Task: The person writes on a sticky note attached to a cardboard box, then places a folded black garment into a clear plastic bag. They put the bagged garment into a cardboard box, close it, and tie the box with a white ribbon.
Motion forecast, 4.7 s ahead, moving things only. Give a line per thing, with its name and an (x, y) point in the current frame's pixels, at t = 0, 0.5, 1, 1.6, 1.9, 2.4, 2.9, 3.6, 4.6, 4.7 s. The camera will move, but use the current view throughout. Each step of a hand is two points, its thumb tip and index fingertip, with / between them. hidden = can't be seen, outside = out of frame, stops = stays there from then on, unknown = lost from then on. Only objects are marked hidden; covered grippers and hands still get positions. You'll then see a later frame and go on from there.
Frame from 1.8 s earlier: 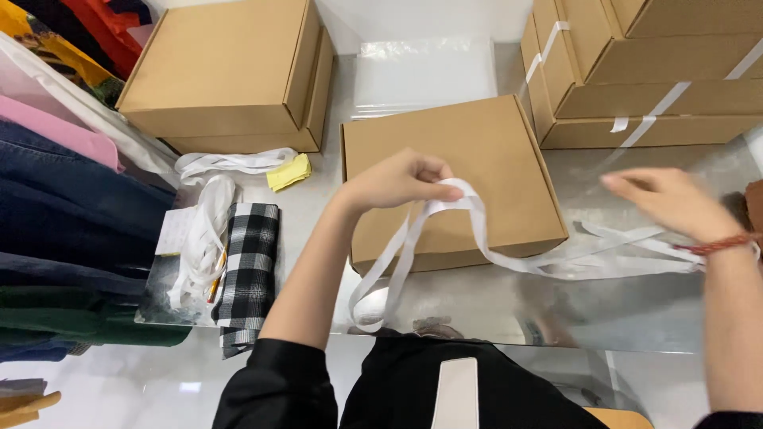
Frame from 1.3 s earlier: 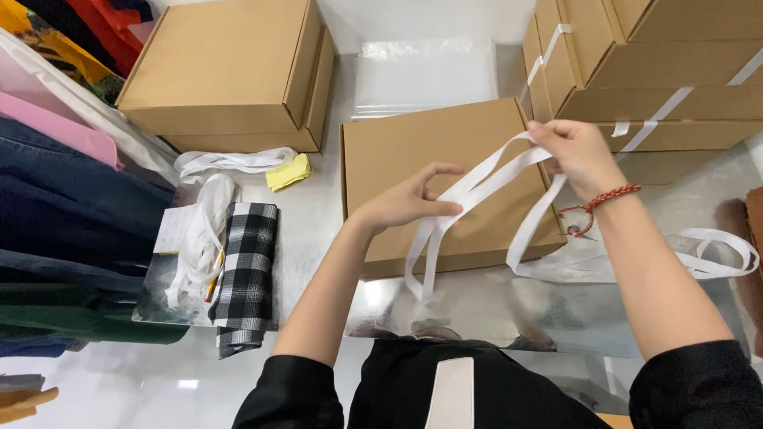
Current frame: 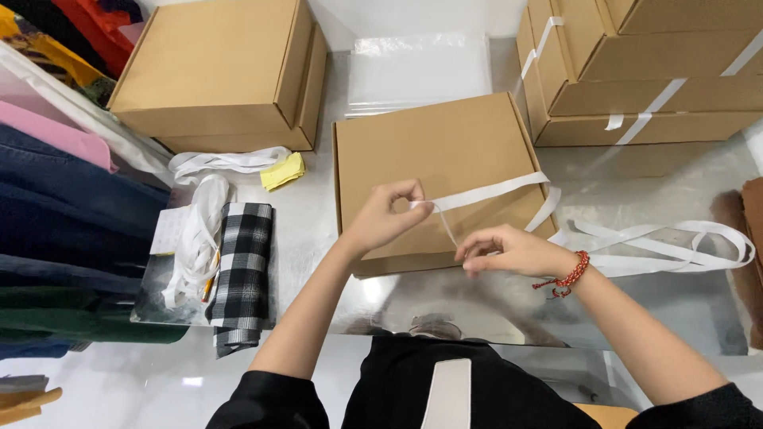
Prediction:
brown cardboard box: (439, 179) (439, 179) (439, 179) (439, 179) (435, 177) (441, 180) (449, 197) (424, 105) (426, 98) (426, 98)
long white ribbon: (513, 187) (495, 223) (451, 223) (435, 172) (434, 174) (437, 176) (437, 156) (463, 238) (432, 171) (434, 171)
left hand: (429, 211)/(419, 213) (381, 220)/(367, 232) (292, 235)/(289, 255) (301, 182)/(304, 194) (323, 194)/(327, 207) (330, 207)/(337, 218) (307, 212)/(316, 214) (298, 160)/(303, 162) (437, 173)/(432, 170) (439, 177)/(434, 175)
right hand: (466, 263)/(457, 256) (434, 248)/(430, 257) (589, 202)/(589, 218) (550, 158)/(552, 167) (534, 169)/(531, 172) (535, 181)/(534, 180) (559, 177)/(551, 178) (515, 141)/(507, 144) (429, 163)/(430, 174) (428, 160)/(431, 174)

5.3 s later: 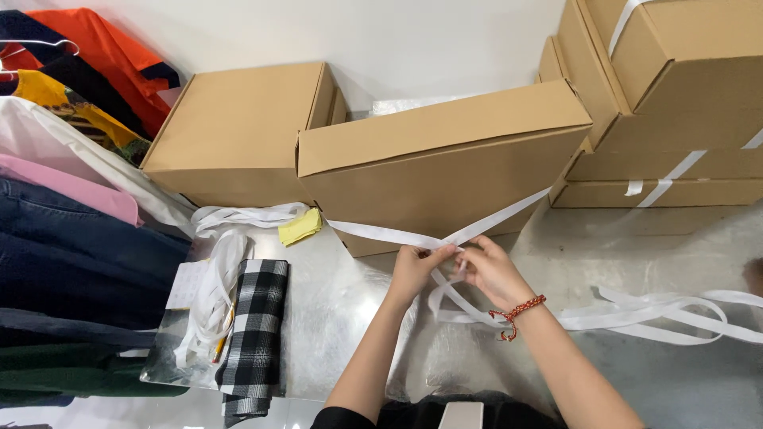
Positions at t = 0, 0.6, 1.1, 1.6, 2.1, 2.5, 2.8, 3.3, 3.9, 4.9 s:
long white ribbon: (448, 244) (449, 240) (446, 243) (442, 245) (437, 244) (440, 242) (439, 242) (436, 240) (451, 239) (438, 264)
left hand: (460, 248)/(454, 246) (390, 266)/(394, 264) outside (406, 55)/(383, 61) (375, 137)/(358, 115) (376, 95)/(362, 107) (401, 30)/outside (398, 89)/(385, 87) (440, 193)/(428, 195) (432, 145)/(418, 113)
right hand: (455, 256)/(456, 242) (454, 237)/(454, 240) (453, 241)/(461, 256) (458, 243)/(462, 256) (455, 237)/(464, 253) (458, 237)/(468, 253) (458, 238)/(476, 256) (459, 235)/(464, 250) (465, 238)/(465, 253) (461, 292)/(450, 293)

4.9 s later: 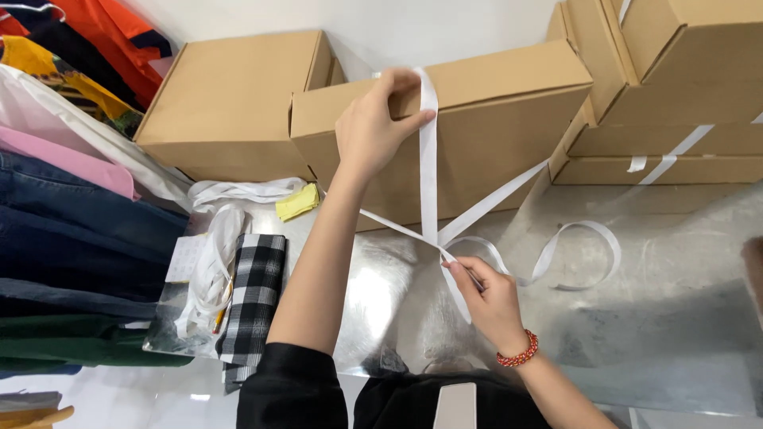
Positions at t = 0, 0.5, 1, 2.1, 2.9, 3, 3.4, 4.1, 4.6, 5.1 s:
brown cardboard box: (439, 138) (437, 142) (435, 145) (438, 140) (438, 134) (437, 131) (437, 128) (439, 134) (442, 166) (444, 248)
long white ribbon: (434, 240) (482, 237) (455, 238) (430, 202) (430, 200) (426, 192) (422, 182) (428, 201) (416, 246) (376, 341)
left hand: (430, 116)/(415, 81) (428, 118)/(430, 92) (418, 107)/(412, 97) (428, 122)/(406, 94) (424, 111)/(401, 77) (424, 115)/(404, 73) (432, 118)/(413, 63) (418, 128)/(401, 58) (359, 174)/(349, 93) (320, 367)/(342, 207)
right hand: (456, 268)/(446, 269) (527, 265)/(514, 276) (472, 317)/(463, 326) (437, 210)/(445, 211) (436, 224)/(428, 241) (429, 215)/(422, 232) (423, 204)/(416, 216) (441, 240)/(431, 245) (464, 251)/(456, 254) (451, 210)/(438, 205)

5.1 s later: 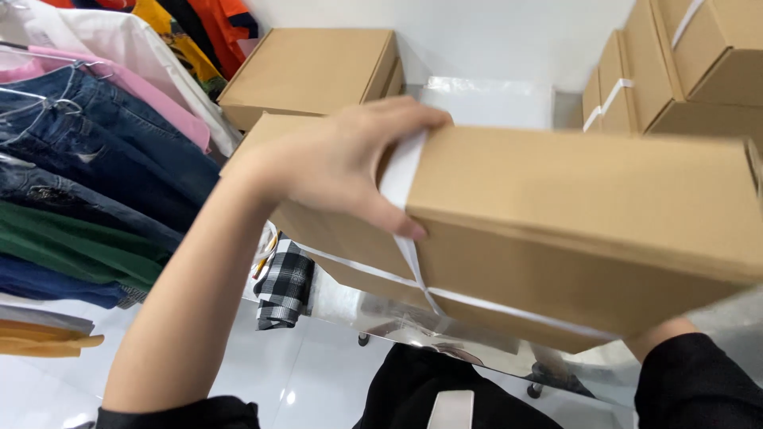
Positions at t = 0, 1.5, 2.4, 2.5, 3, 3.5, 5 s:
brown cardboard box: (489, 226) (470, 231) (473, 234) (474, 236) stops
long white ribbon: (423, 286) (489, 213) (478, 220) (478, 220) (478, 220) (484, 224) (477, 214)
left hand: (417, 236)/(447, 126) (468, 313)/(470, 285) (380, 229)/(376, 208) (382, 228)/(378, 207) (392, 230)/(381, 213) (479, 274)/(461, 253) (471, 291)/(467, 288)
right hand: (499, 196)/(485, 193) (550, 360)/(515, 363) (553, 244)/(575, 224) (555, 244)/(576, 226) (566, 249)/(583, 233) (508, 258)/(525, 254) (491, 167)/(485, 163)

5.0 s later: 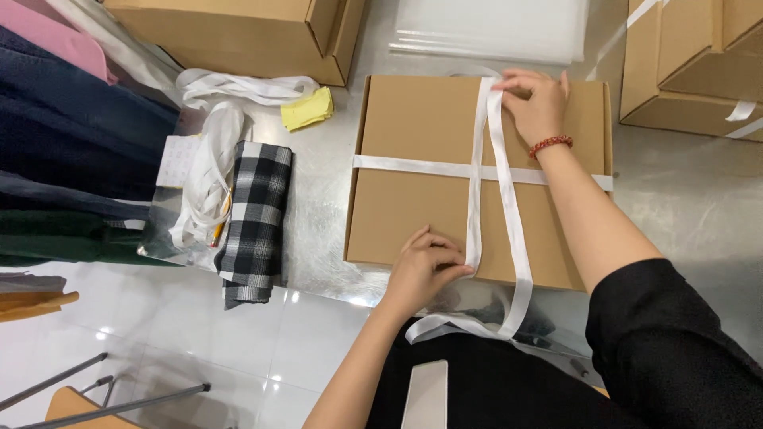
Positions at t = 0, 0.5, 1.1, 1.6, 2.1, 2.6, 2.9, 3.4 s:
long white ribbon: (483, 173) (483, 176) (492, 180) (570, 226) (650, 197) (539, 180) (492, 155) (469, 148)
left hand: (471, 271)/(466, 264) (475, 264)/(465, 272) (477, 198)/(465, 173) (617, 213)/(631, 206) outside outside (505, 18)/(482, 32) (455, 121)/(455, 112)
right hand: (502, 90)/(494, 85) (509, 76)/(502, 78) (541, 162)/(535, 133) (640, 117)/(623, 78) (599, 198)/(570, 187) (540, 287)/(535, 292) (576, 129)/(565, 142) (531, 107)/(531, 113)

